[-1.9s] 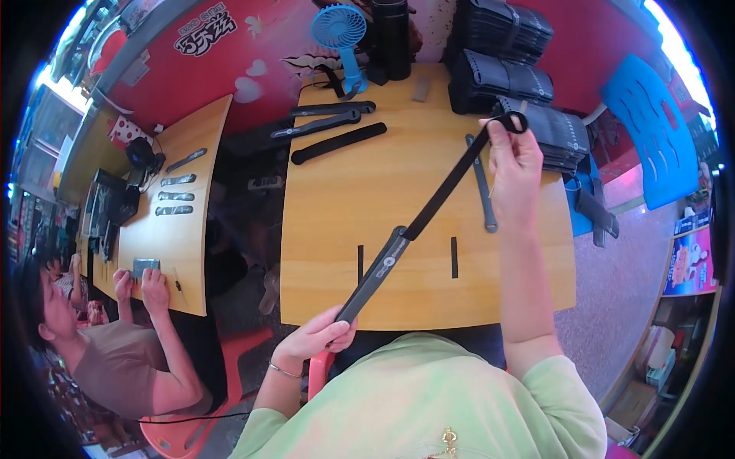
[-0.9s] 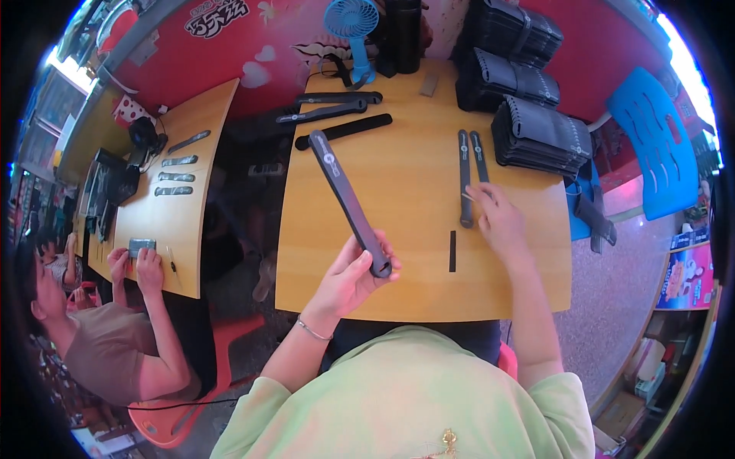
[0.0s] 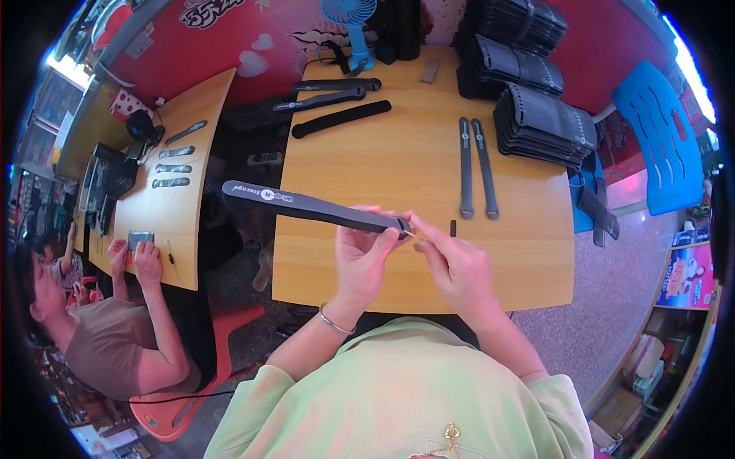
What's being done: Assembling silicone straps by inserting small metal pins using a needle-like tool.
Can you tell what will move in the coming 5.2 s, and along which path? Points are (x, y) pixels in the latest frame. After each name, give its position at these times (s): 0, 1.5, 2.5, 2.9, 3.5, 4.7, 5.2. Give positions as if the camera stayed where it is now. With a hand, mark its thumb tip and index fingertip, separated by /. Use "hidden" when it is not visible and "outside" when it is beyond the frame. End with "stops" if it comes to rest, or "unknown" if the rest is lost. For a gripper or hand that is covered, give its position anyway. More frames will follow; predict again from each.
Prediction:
bundle of gray logo straps: (316, 209) (307, 232) (317, 203) (329, 184) (366, 178) (361, 193) (407, 225)
thin needle-like pick: (410, 234) (405, 233) (394, 225) (392, 223) (399, 232) hidden hidden
left hand: (397, 231)/(380, 206) (396, 230)/(374, 211) (391, 230)/(371, 200) (403, 228)/(380, 189) (395, 254)/(396, 209) (395, 248)/(398, 220) (401, 289)/(415, 269)
right hand: (424, 244)/(420, 214) (425, 243)/(420, 215) (410, 232)/(406, 210) (408, 232)/(407, 217) (420, 236)/(414, 226) (409, 258)/(407, 239) (435, 211)/(431, 210)

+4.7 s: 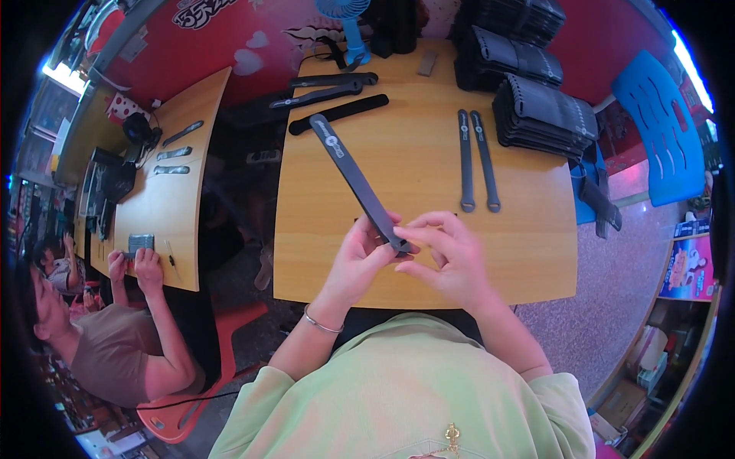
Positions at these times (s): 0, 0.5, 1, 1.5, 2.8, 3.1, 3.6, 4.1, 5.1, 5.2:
bundle of gray logo straps: (361, 187) (409, 219) (379, 205) (368, 205) (392, 198) (390, 208) (365, 238) (335, 232) (324, 210) (324, 211)
gray logo strap: hidden (421, 233) (382, 239) (369, 231) (393, 230) (397, 217) (419, 134) (428, 86) (428, 141) (434, 139)
thin needle-like pick: hidden hidden hidden hidden (398, 245) (396, 201) hidden hidden (435, 176) (440, 174)
left hand: (397, 243)/(399, 215) (404, 284)/(418, 263) (385, 245)/(391, 231) (375, 241)/(383, 229) (392, 232)/(399, 224) (396, 242)/(404, 239) (356, 284)/(364, 280) (328, 264)/(348, 266) (321, 232)/(346, 232) (321, 232)/(345, 232)
right hand: (411, 253)/(409, 234) (437, 204)/(433, 204) (400, 242)/(397, 231) (492, 187)/(493, 178) (401, 251)/(392, 226) (404, 198)/(401, 193) (445, 76)/(440, 80) (442, 122)/(442, 114) (438, 177)/(435, 165) (441, 177)/(439, 163)

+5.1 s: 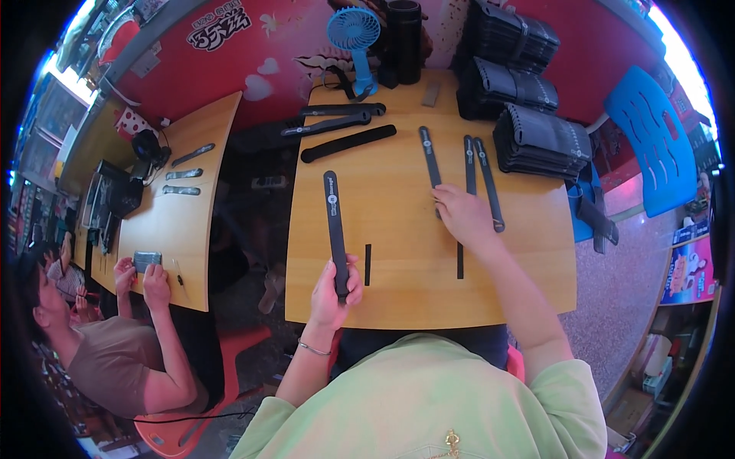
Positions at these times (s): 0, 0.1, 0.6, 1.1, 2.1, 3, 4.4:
bundle of gray logo straps: (336, 236) (336, 237) (330, 234) (328, 232) (322, 228) (320, 226) (331, 231)
gray logo strap: (433, 170) (438, 168) (450, 175) (450, 181) stops
left hand: (334, 257)/(357, 257) (333, 257)/(357, 257) (330, 250)/(352, 249) (327, 249)/(347, 240) (329, 242)/(344, 233) (323, 239)/(340, 227) (330, 238)/(349, 234)
right hand: (443, 204)/(440, 193) (446, 204)/(443, 191) (452, 211)/(453, 193) (522, 213)/(519, 207) (555, 240)/(540, 244) (550, 242)/(536, 244) (541, 242)/(536, 242)

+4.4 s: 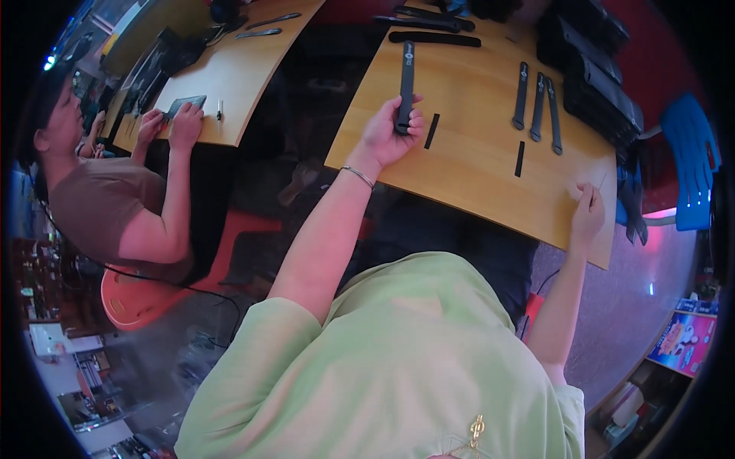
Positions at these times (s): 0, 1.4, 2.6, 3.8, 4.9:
bundle of gray logo straps: (407, 88) (409, 85) (428, 89) (395, 139) (416, 75)
thin needle-like pick: hidden hidden (476, 149) (471, 150) (469, 126)
left hand: (403, 95)/(423, 96) (402, 97)/(423, 96) (457, 123)/(461, 105) (465, 124)/(455, 99) (465, 119)/(454, 90)
right hand: (591, 182)/(585, 184) (583, 184)/(578, 186) (503, 175)/(493, 147) (478, 177)/(479, 144) (485, 143)/(486, 121)

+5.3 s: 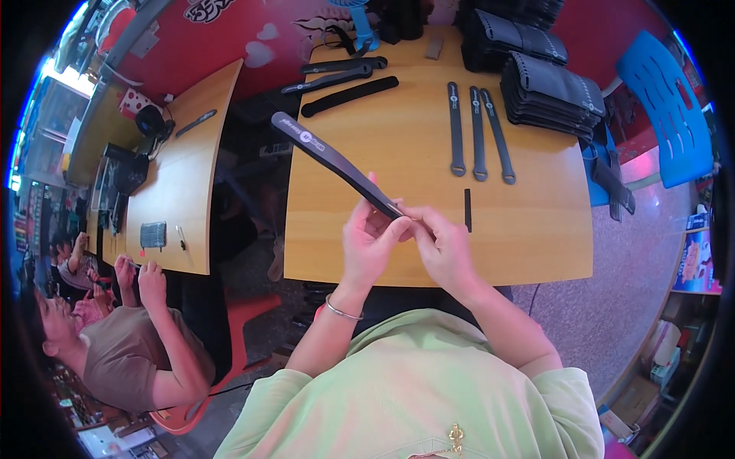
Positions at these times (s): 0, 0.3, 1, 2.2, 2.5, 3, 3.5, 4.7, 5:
bundle of gray logo straps: (342, 169) (366, 158) (371, 157) (391, 219) (359, 209) (378, 238) (332, 260) (336, 185) (328, 185)
gray logo strap: hidden hidden (406, 199) (397, 222) (370, 227) (386, 247) (433, 84) (437, 121) (435, 122)
thin needle-like pick: (415, 221) (400, 220) (413, 200) (419, 200) (409, 230) (420, 226) hidden hidden hidden
left hand: (408, 217)/(378, 175) (403, 227)/(390, 177) (406, 220)/(408, 193) (393, 241)/(405, 220) (371, 220)/(379, 204) (379, 262)/(394, 246) (326, 288)/(339, 279) (333, 183)/(355, 167) (324, 187)/(341, 167)
right hand: (415, 220)/(409, 205) (419, 222)/(406, 213) (428, 182)/(422, 175) (416, 204)/(405, 195) (407, 242)/(399, 230) (413, 216)/(404, 209) (478, 54)/(477, 46) (441, 164)/(445, 152) (431, 145)/(434, 137)

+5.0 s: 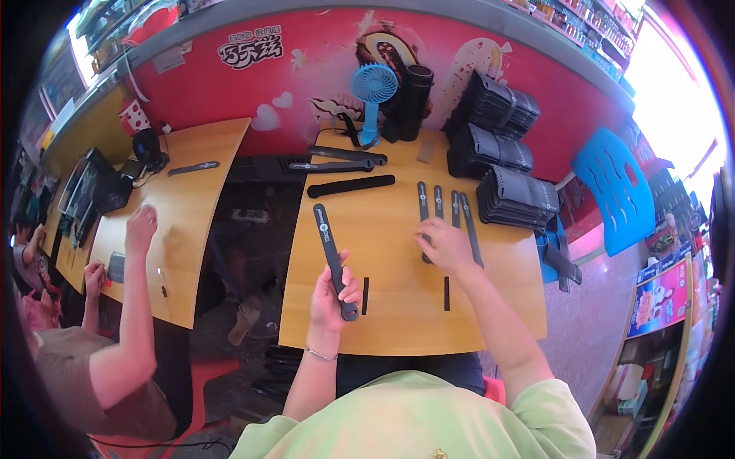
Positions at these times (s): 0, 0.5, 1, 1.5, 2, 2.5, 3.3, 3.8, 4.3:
bundle of gray logo straps: (334, 263) (326, 262) (329, 263) (347, 260) (356, 257) (342, 256) (344, 316) (356, 328) (321, 282)
thin needle-like pick: hidden (343, 189) (337, 183) (395, 291) (416, 280) (409, 295) (395, 291) (390, 286) (387, 278)
left hand: (330, 264)/(347, 249) (321, 266)/(341, 252) (325, 267)/(340, 253) (355, 266)/(356, 250) (394, 285)/(388, 263) (388, 280)/(378, 257) (390, 287)/(381, 274) (385, 283)/(380, 277) (382, 282)/(363, 263)
right hand: (421, 237)/(423, 231) (354, 196)/(353, 193) (342, 197)/(343, 194) (389, 311)/(387, 284) (414, 297)/(410, 283) (421, 300)/(411, 275) (404, 296)/(400, 273) (398, 287)/(391, 282) (396, 282)/(394, 271)

